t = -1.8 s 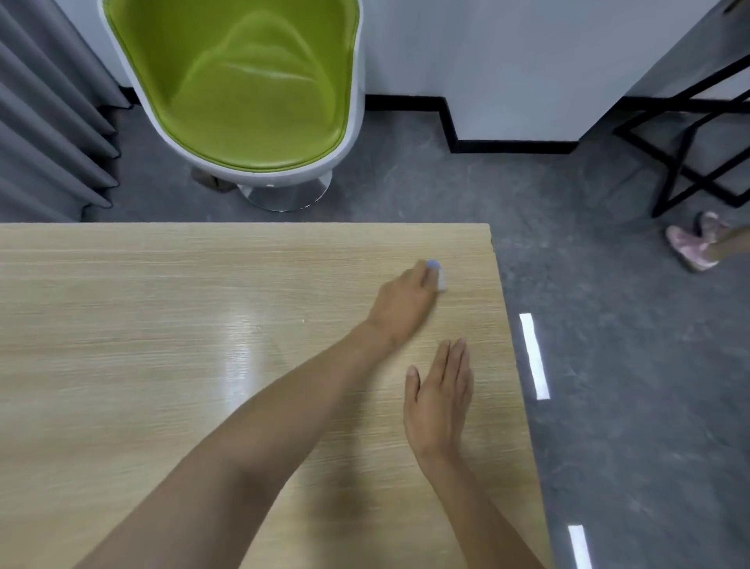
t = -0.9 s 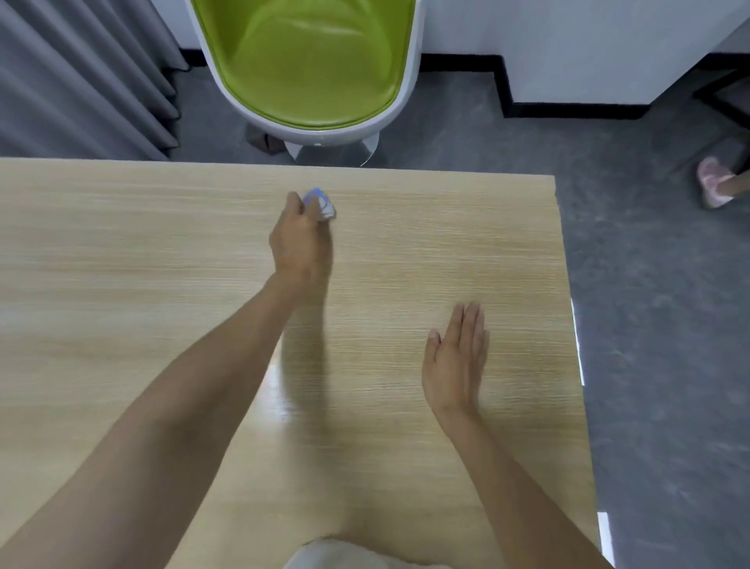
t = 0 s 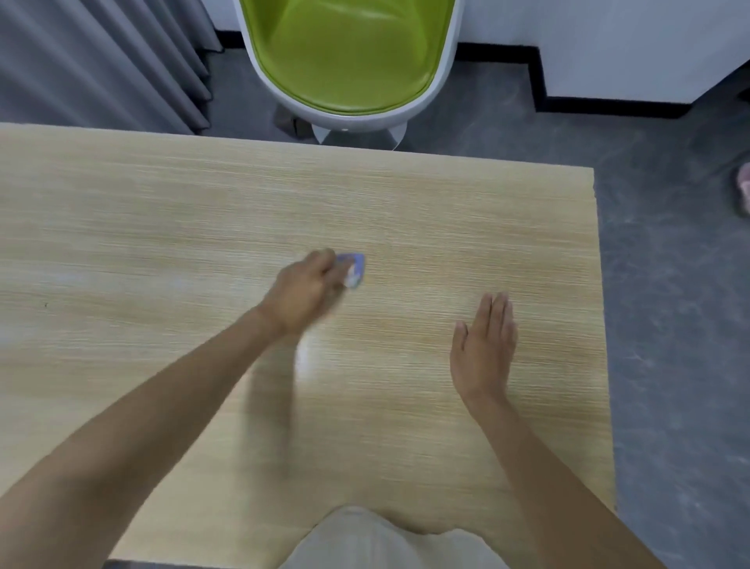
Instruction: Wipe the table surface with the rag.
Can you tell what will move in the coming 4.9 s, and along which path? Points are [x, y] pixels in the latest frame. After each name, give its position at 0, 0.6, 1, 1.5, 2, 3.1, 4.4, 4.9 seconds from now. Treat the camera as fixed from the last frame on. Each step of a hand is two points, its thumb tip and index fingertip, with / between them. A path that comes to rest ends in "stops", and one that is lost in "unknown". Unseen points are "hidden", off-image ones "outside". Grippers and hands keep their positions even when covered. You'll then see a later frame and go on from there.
blue and white rag: [352, 269] [394, 216] [513, 311] [504, 385] [463, 407] [172, 371] [28, 262] [131, 232]
left hand: [341, 277]/[348, 259] [378, 227]/[388, 203] [486, 317]/[504, 307] [483, 386]/[500, 380] [444, 413]/[458, 401] [161, 385]/[181, 367] [18, 302]/[15, 276] [122, 250]/[130, 228]
right hand: [465, 322]/[493, 296] [469, 328]/[493, 299] [501, 362]/[540, 338] [529, 384]/[552, 354] [483, 420]/[510, 394] [209, 341]/[228, 305] [176, 280]/[194, 243] [165, 238]/[184, 205]

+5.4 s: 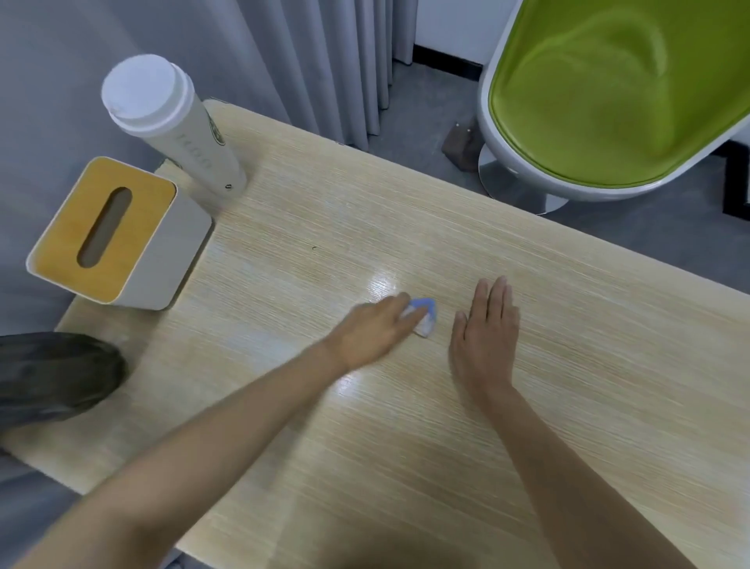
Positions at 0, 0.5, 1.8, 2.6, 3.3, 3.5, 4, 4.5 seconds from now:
blue and white rag: [422, 316] [398, 281] [408, 168] [438, 205] [561, 333] [465, 279] [461, 312] [551, 320]
left hand: [389, 328]/[414, 307] [358, 293]/[380, 270] [404, 164]/[404, 178] [442, 206]/[439, 217] [549, 361]/[554, 338] [444, 295]/[452, 280] [440, 330]/[449, 314] [526, 324]/[536, 315]
right hand: [465, 311]/[490, 282] [465, 311]/[494, 278] [505, 300]/[537, 274] [578, 366]/[618, 348] [584, 371]/[618, 346] [594, 376]/[621, 349] [605, 386]/[620, 357] [626, 411]/[648, 384]

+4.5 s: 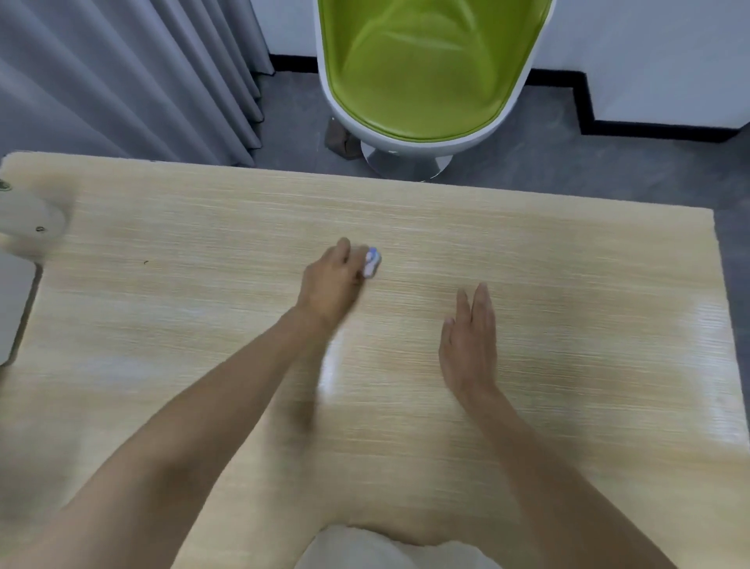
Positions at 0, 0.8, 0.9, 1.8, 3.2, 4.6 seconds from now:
blue and white rag: [370, 262] [447, 290] [444, 313] outside [46, 512] [109, 448]
left hand: [349, 271]/[359, 261] [420, 295]/[448, 284] [416, 317]/[446, 306] outside [58, 501]/[65, 504] [138, 440]/[136, 461]
right hand: [454, 319]/[467, 291] [484, 372]/[497, 340] [480, 387]/[491, 352] outside/[458, 568] [234, 507]/[214, 492] [249, 402]/[230, 366]

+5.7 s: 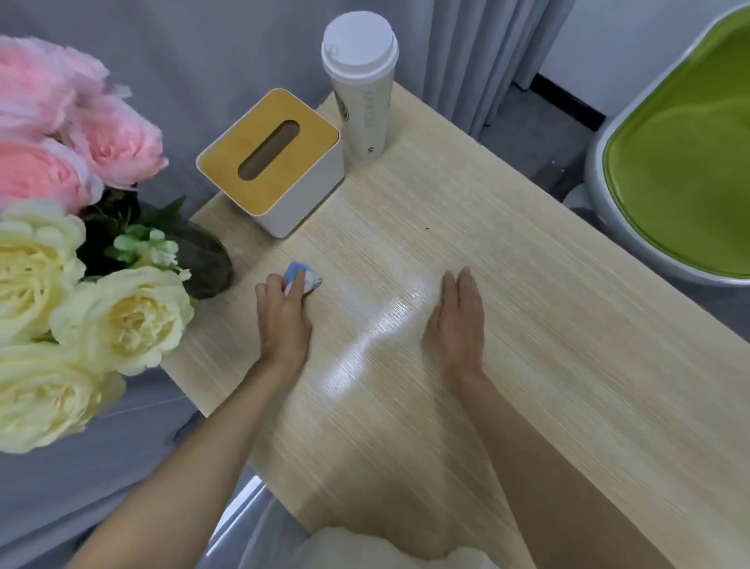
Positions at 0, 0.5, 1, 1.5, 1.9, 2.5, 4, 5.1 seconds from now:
blue and white rag: [301, 278] [381, 194] [513, 203] [475, 152] [538, 188] [432, 186] [441, 414] outside
left hand: [293, 301]/[295, 275] [370, 216]/[378, 191] [515, 215]/[511, 209] [483, 150]/[465, 157] [541, 197]/[540, 203] [422, 209]/[434, 193] [438, 414]/[444, 430] outside
right hand: [449, 307]/[458, 273] [468, 266]/[480, 238] [518, 262]/[547, 245] [520, 257]/[547, 244] [541, 282]/[583, 269] [521, 309]/[555, 292] [491, 487]/[510, 446] outside

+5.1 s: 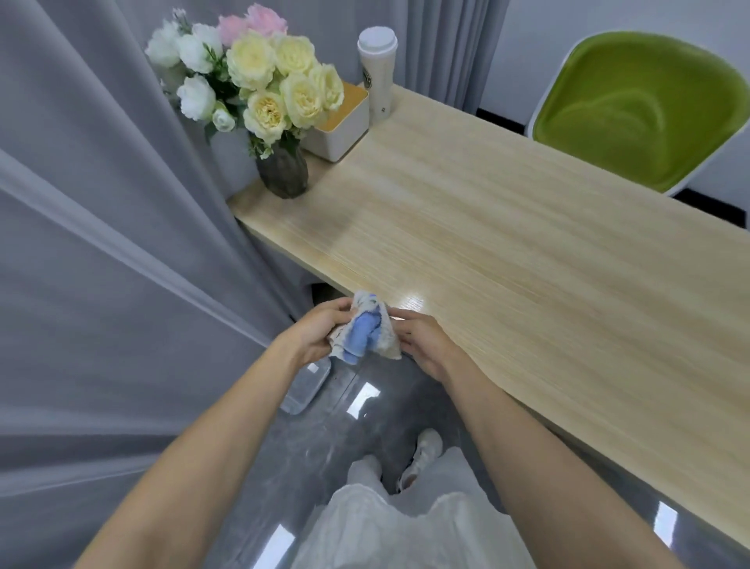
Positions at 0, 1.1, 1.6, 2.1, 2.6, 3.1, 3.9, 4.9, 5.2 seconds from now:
blue and white rag: [364, 328] [397, 304] [452, 281] [440, 276] [457, 179] [463, 224] [428, 236] [413, 264] [349, 191]
left hand: [360, 318]/[373, 309] [386, 272]/[379, 275] [443, 285]/[431, 271] [418, 304]/[415, 298] [446, 195]/[432, 202] [462, 248]/[453, 255] [429, 267]/[413, 276] [426, 293]/[411, 296] [358, 221]/[350, 227]
right hand: [387, 330]/[379, 317] [416, 295]/[424, 301] [464, 250]/[446, 269] [482, 277]/[473, 284] [480, 290]/[489, 274] [485, 300]/[503, 291] [494, 313]/[510, 293] [439, 300]/[448, 276] [424, 272]/[433, 252]

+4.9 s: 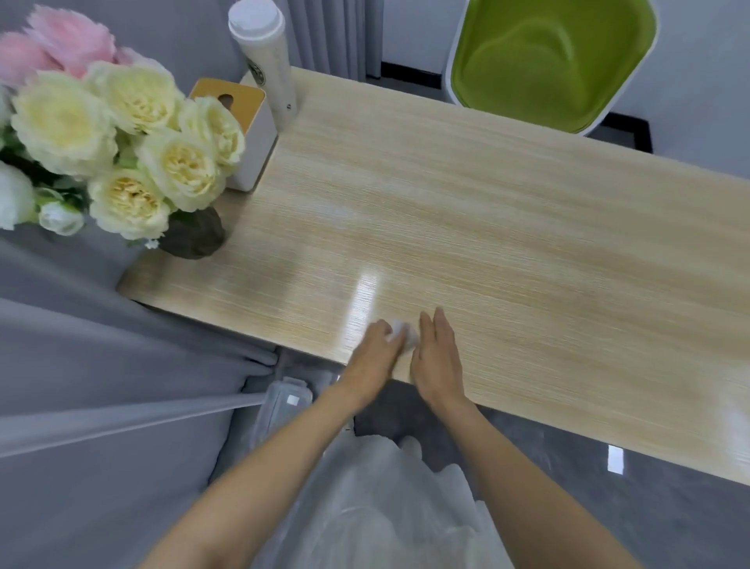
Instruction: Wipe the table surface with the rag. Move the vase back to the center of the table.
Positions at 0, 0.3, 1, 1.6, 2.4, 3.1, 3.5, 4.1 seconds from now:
blue and white rag: [402, 334] [289, 257] [197, 259] [227, 270] [300, 281] [278, 317] stops
dark vase with flowers: [191, 231] [191, 231] [191, 231] [191, 231] [191, 231] [191, 231] [191, 231] [179, 222]
left hand: [415, 342]/[398, 349] [304, 270]/[297, 279] [211, 289]/[210, 281] [234, 282]/[229, 289] [307, 287]/[294, 264] [238, 285]/[171, 274] [213, 250]/[124, 237] [197, 248]/[134, 221]
right hand: [430, 342]/[430, 308] [404, 314]/[405, 283] [369, 291]/[368, 262] [386, 298]/[379, 271] [342, 277]/[339, 252] [223, 275]/[247, 227] [182, 272]/[195, 196] [177, 242]/[186, 192]

